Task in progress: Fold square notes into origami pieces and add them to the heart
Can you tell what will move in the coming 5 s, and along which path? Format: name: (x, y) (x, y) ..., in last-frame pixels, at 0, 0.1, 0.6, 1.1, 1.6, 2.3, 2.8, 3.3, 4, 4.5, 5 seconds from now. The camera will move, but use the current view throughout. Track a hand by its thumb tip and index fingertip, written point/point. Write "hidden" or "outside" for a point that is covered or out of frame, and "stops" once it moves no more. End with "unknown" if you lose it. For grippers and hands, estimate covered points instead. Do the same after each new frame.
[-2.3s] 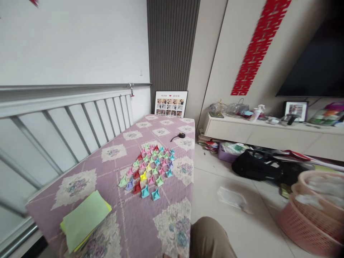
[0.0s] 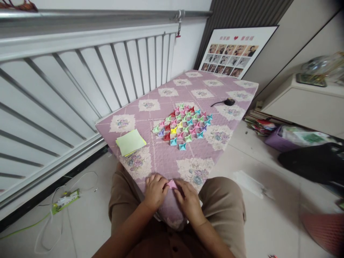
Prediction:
right hand: (177, 189)/(174, 182) (176, 186)/(174, 180) (172, 182)/(175, 186) (171, 181)/(173, 186) (169, 183)/(172, 180) (169, 184)/(170, 186) (169, 184)/(169, 185) (169, 183)/(169, 186) stops

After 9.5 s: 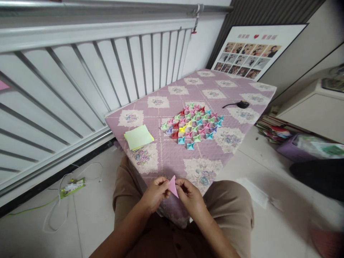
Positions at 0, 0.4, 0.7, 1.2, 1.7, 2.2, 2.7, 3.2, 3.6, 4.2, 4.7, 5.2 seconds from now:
left hand: (171, 182)/(168, 186) (171, 182)/(169, 186) (174, 184)/(174, 181) (175, 185)/(178, 183) (175, 186)/(175, 177) (177, 189)/(173, 191) (175, 187)/(172, 192) (176, 189)/(176, 192) (176, 187)/(177, 189) (172, 184)/(175, 184) (172, 182)/(173, 183) (171, 182)/(173, 182)
right hand: (176, 186)/(174, 187) (176, 193)/(170, 191) (176, 189)/(174, 193) (180, 187)/(177, 193) (178, 183)/(181, 181) (177, 183)/(177, 180) (178, 181)/(177, 183) (179, 180)/(179, 186) (178, 185)/(176, 181) (177, 185)/(176, 184) (179, 185)/(176, 184) (180, 185)/(176, 184)

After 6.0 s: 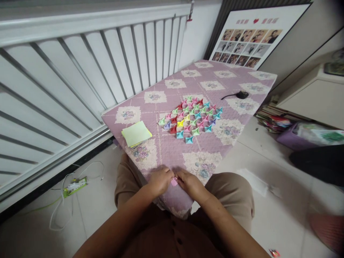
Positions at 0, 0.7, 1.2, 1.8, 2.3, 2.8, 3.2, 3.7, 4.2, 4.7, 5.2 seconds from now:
left hand: (172, 178)/(172, 179) (170, 179)/(171, 179) (171, 178)/(171, 180) (169, 177)/(171, 180) (170, 178)/(169, 180) (169, 180)/(169, 181) (170, 181)/(169, 180) (170, 184)/(170, 183) (170, 186)/(174, 181) stops
right hand: (178, 179)/(176, 181) (178, 180)/(176, 182) (179, 179)/(175, 181) (177, 179)/(175, 179) (177, 179)/(178, 181) (179, 186)/(174, 180) stops

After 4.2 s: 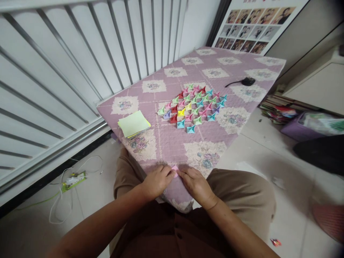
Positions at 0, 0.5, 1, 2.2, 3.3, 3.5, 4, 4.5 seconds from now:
right hand: (182, 177)/(175, 171) (182, 177)/(177, 172) (182, 178)/(176, 170) (181, 179)/(174, 171) (180, 179)/(174, 172) (181, 179)/(174, 172) (182, 180)/(176, 173) (177, 172)/(178, 166)

